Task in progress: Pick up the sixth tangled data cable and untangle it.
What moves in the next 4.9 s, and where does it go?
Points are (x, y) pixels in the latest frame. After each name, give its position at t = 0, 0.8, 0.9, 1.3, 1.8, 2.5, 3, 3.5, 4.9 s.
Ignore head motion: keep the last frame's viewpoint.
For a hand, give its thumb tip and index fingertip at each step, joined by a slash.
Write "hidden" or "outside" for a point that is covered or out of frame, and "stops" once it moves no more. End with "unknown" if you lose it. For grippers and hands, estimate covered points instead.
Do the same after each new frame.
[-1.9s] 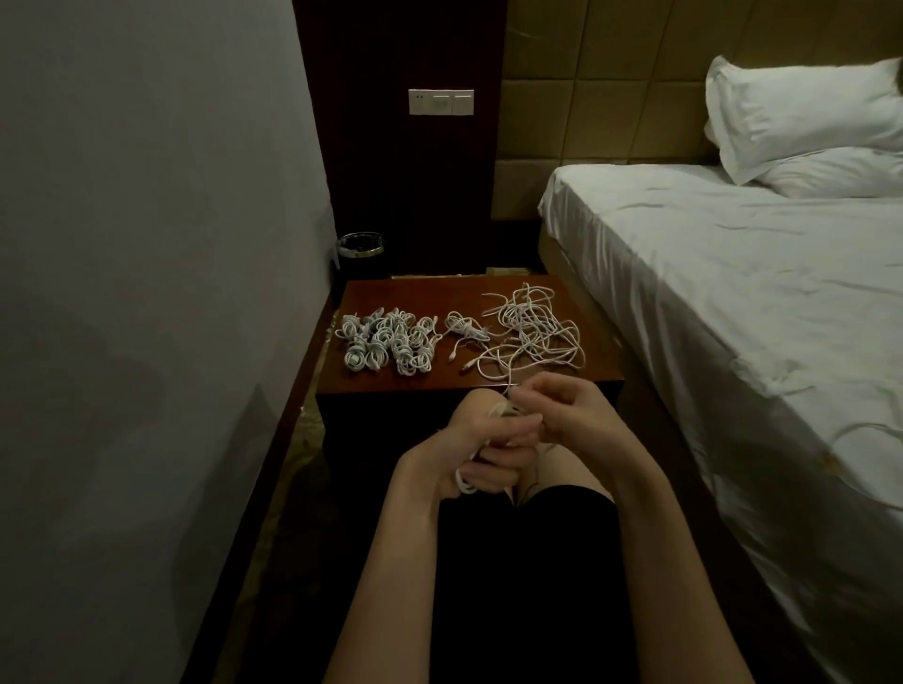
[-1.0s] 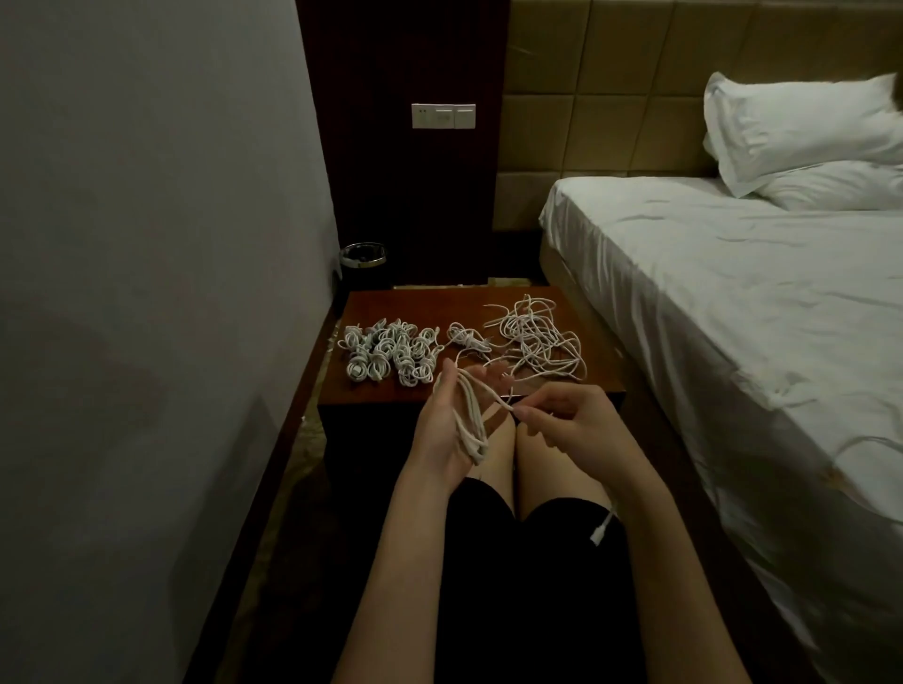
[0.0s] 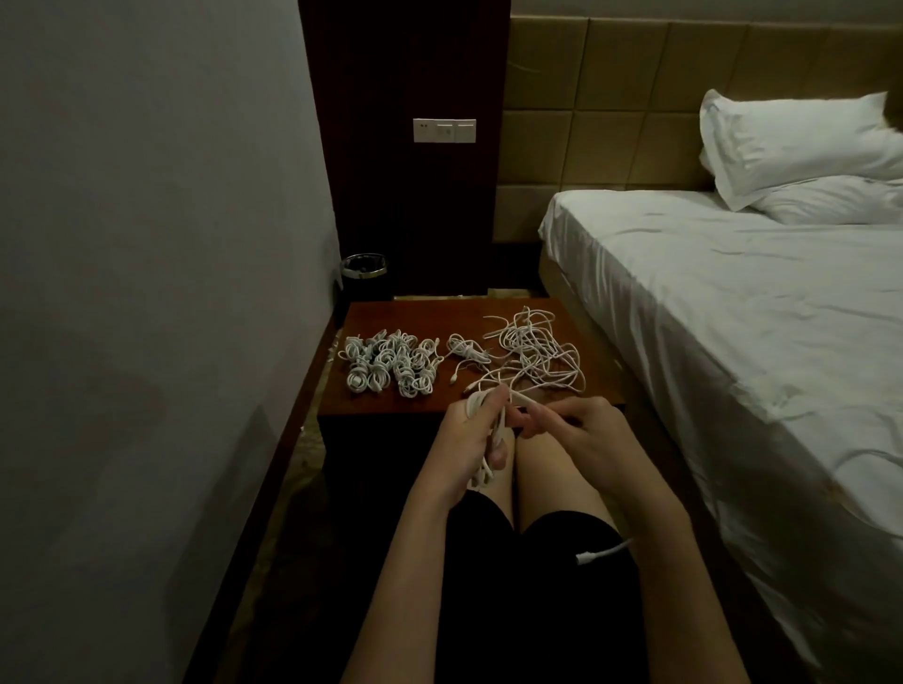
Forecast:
white data cable: (487, 434) (534, 439) (535, 437) (505, 419) (525, 386) (545, 427) (520, 387) (537, 439) (513, 410)
left hand: (504, 381)/(524, 422) (540, 396)/(551, 444) (534, 397)/(550, 445) (486, 389)/(500, 442) (504, 346)/(502, 405) (538, 389)/(544, 351) (503, 345)/(508, 333) (533, 400)/(541, 362) (477, 363)/(490, 358)
right hand: (524, 402)/(518, 432) (548, 374)/(543, 408) (551, 373)/(545, 405) (525, 397)/(545, 441) (509, 400)/(503, 437) (534, 388)/(524, 401) (496, 410)/(514, 450) (529, 403)/(526, 412) (506, 416)/(497, 444)

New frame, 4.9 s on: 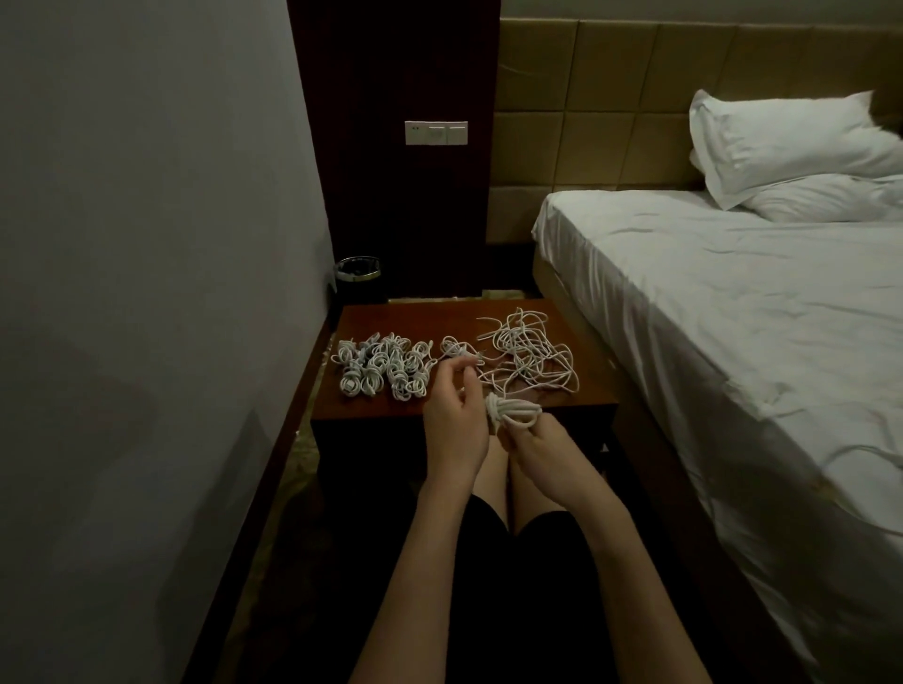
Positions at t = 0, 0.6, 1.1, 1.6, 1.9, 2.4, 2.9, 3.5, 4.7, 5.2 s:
white data cable: (505, 412) (523, 437) (504, 392) (490, 389) (502, 391) (528, 402) (527, 413) (520, 402) (451, 341) (399, 345)
left hand: (468, 366)/(482, 360) (518, 392)/(533, 397) (503, 370)/(526, 369) (484, 371)/(506, 381) (497, 375)/(516, 381) (530, 380)/(540, 361) (528, 396)/(532, 393) (501, 390)/(510, 381) (445, 351)/(437, 330) (392, 356)/(389, 341)
right hand: (497, 419)/(489, 447) (511, 396)/(518, 423) (517, 395)/(505, 395) (501, 423)/(492, 392) (515, 389)/(510, 387) (527, 387)/(536, 396) (536, 395)/(528, 386) (502, 402)/(524, 369) (452, 348)/(461, 335) (398, 348)/(407, 343)

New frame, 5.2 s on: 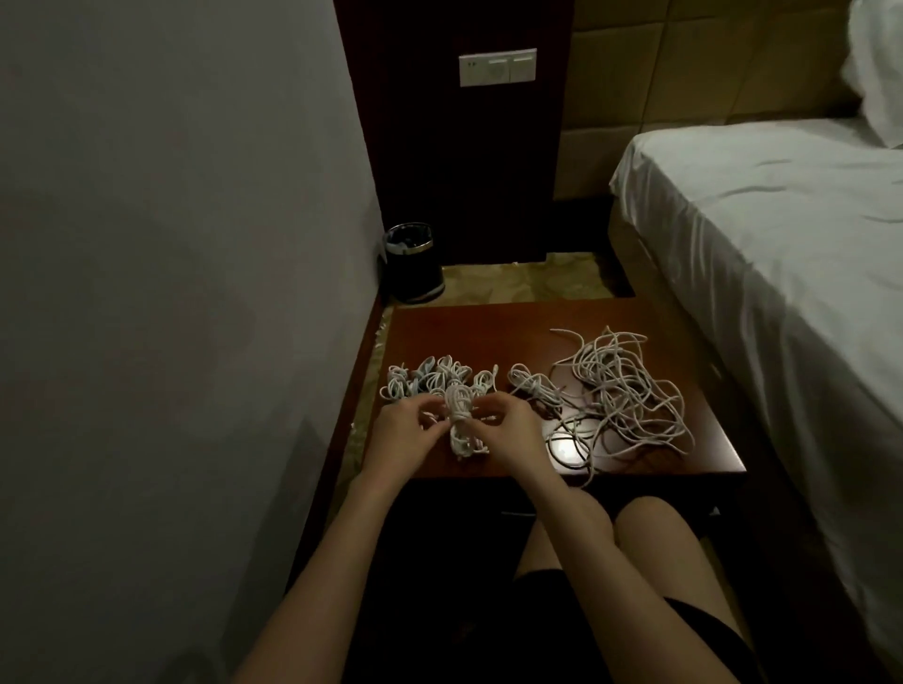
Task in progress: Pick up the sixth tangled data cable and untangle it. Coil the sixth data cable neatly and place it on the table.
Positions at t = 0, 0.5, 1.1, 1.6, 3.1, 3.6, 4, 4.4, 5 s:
white data cable: (461, 417) (446, 406) stops
white data cable: (624, 389) (624, 389) (623, 377) (605, 355) (584, 183) (602, 229) (569, 205) (541, 196) (605, 242)
tangle of white cables: (610, 405) (610, 405) (610, 405) (610, 405) (610, 405) (610, 405) (585, 391) (589, 403) (602, 375)
left hand: (452, 420)/(448, 396) (437, 414)/(431, 395) (519, 388)/(518, 374) (601, 361)/(585, 323) (578, 149)/(607, 165) (619, 261)/(608, 250) (593, 205)/(609, 223) (554, 157)/(573, 178) (614, 240)/(613, 253)
right hand: (460, 413)/(471, 400) (452, 414)/(456, 404) (596, 391)/(594, 368) (591, 324)/(585, 322) (589, 321)/(581, 335) (655, 121)/(630, 137) (601, 268)/(595, 251) (610, 301)/(599, 312) (641, 194)/(632, 199)

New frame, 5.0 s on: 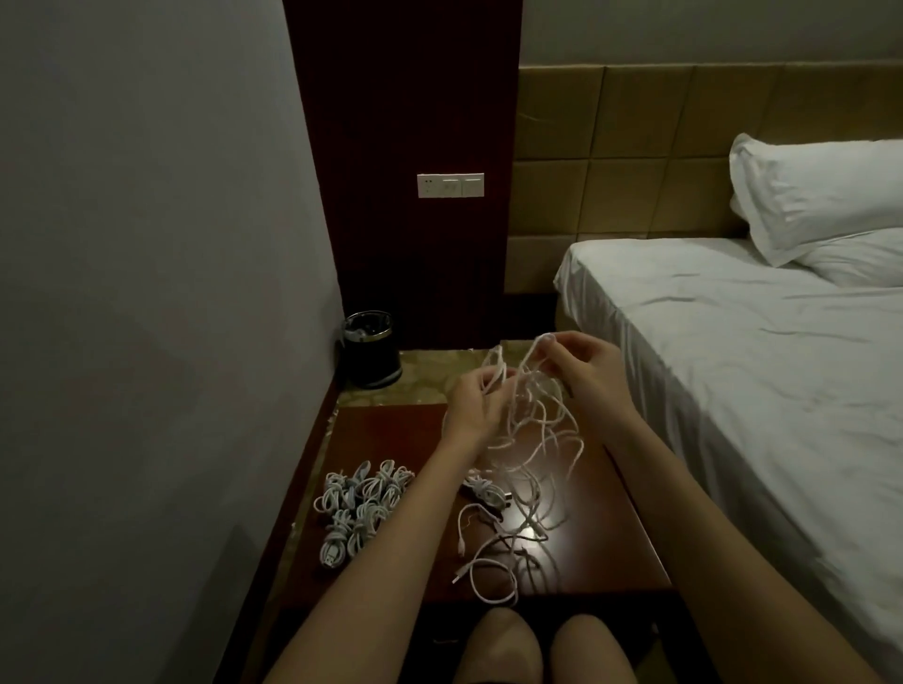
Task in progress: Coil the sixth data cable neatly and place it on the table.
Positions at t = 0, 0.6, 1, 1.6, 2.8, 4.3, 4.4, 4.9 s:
white data cable: (516, 375) (516, 385) (495, 380) (475, 369) (465, 337) (479, 408) (475, 408) (470, 353)
tangle of white cables: (525, 494) (529, 503) (509, 507) (504, 502) (521, 515) stops
left hand: (525, 373)/(525, 384) (524, 387)/(521, 409) (507, 367)/(505, 393) (483, 350)/(485, 365) (460, 328)/(470, 335) (505, 375)/(523, 412) (501, 371)/(511, 406) (483, 329)/(496, 343)
right hand: (541, 340)/(533, 343) (548, 353)/(544, 345) (517, 412)/(523, 414) (498, 399)/(504, 376) (580, 386)/(567, 385) (529, 506)/(518, 507) (527, 524)/(522, 533) (427, 532)/(420, 474)

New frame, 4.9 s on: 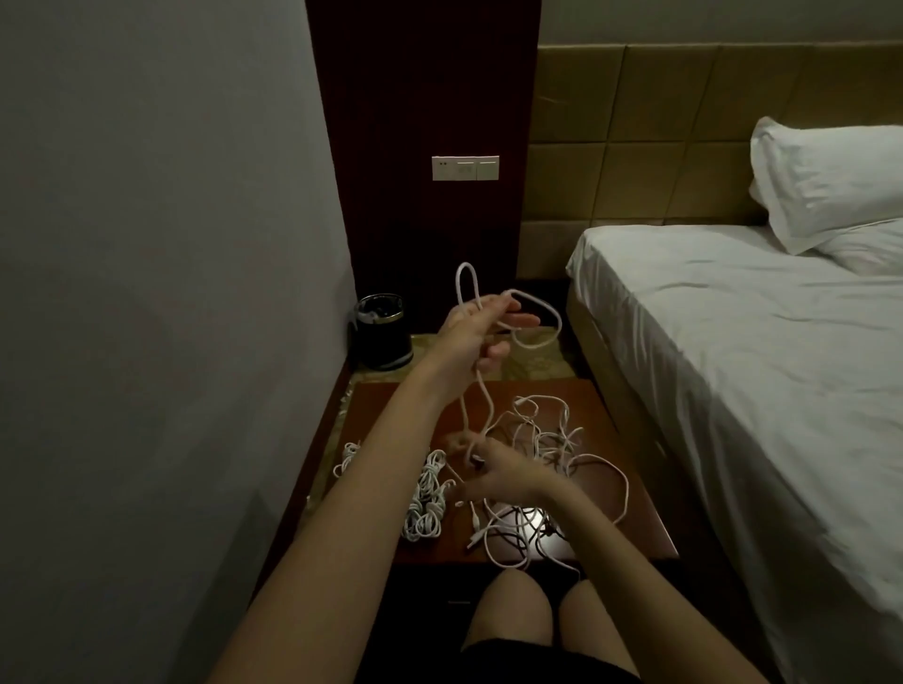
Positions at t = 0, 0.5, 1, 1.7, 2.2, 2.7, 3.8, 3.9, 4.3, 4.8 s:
white data cable: (492, 322) (450, 339) (461, 378) (489, 389) (472, 379) (458, 388) (535, 369) (549, 386) (571, 417) (557, 525)
tangle of white cables: (540, 482) (529, 479) (534, 481) (541, 479) (528, 484) (529, 479) (549, 507) stops
left hand: (505, 298)/(517, 311) (472, 323)/(477, 339) (482, 365)/(485, 370) (505, 385)/(511, 385) (484, 368)/(494, 368) (470, 378)/(481, 378) (520, 407)/(522, 405) (552, 438)/(538, 426) (590, 484)/(597, 483) (467, 468)/(473, 511)
right hand: (446, 493)/(439, 441) (524, 456)/(520, 453) (533, 481)/(523, 482) (559, 369)/(551, 364) (552, 468)/(543, 439) (535, 495)/(531, 493) (589, 353)/(572, 349) (597, 341)/(576, 336) (639, 335)/(617, 336) (648, 469)/(628, 520)

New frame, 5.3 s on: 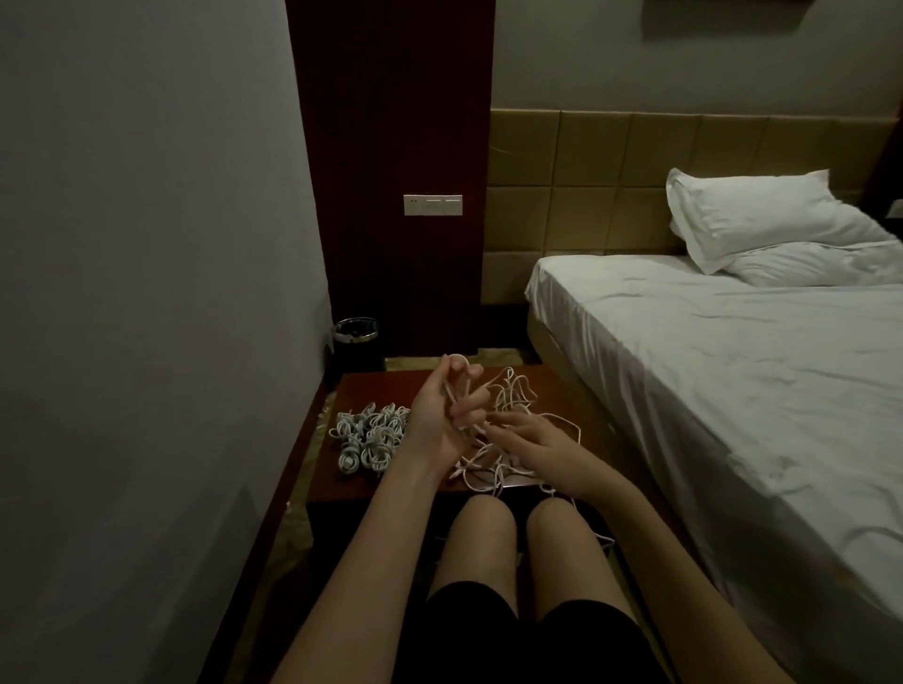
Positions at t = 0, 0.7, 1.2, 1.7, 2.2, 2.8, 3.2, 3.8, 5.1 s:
white data cable: (466, 402) (483, 447) (492, 445) (483, 433) (449, 432) (483, 441) (488, 448) (491, 440) (488, 519)
left hand: (450, 355)/(464, 371) (488, 380)/(528, 419) (533, 422)/(533, 441) (469, 384)/(508, 386) (427, 371)/(448, 395) (510, 383)/(536, 423) (528, 408)/(519, 446) (485, 389)/(536, 404) (511, 453)/(515, 512)
right hand: (483, 433)/(471, 451) (469, 431)/(472, 431) (499, 411)/(509, 408) (494, 416)/(492, 417) (472, 458)/(469, 455) (470, 444)/(489, 454) (511, 403)/(506, 406) (508, 425)/(504, 426) (485, 511)/(489, 507)

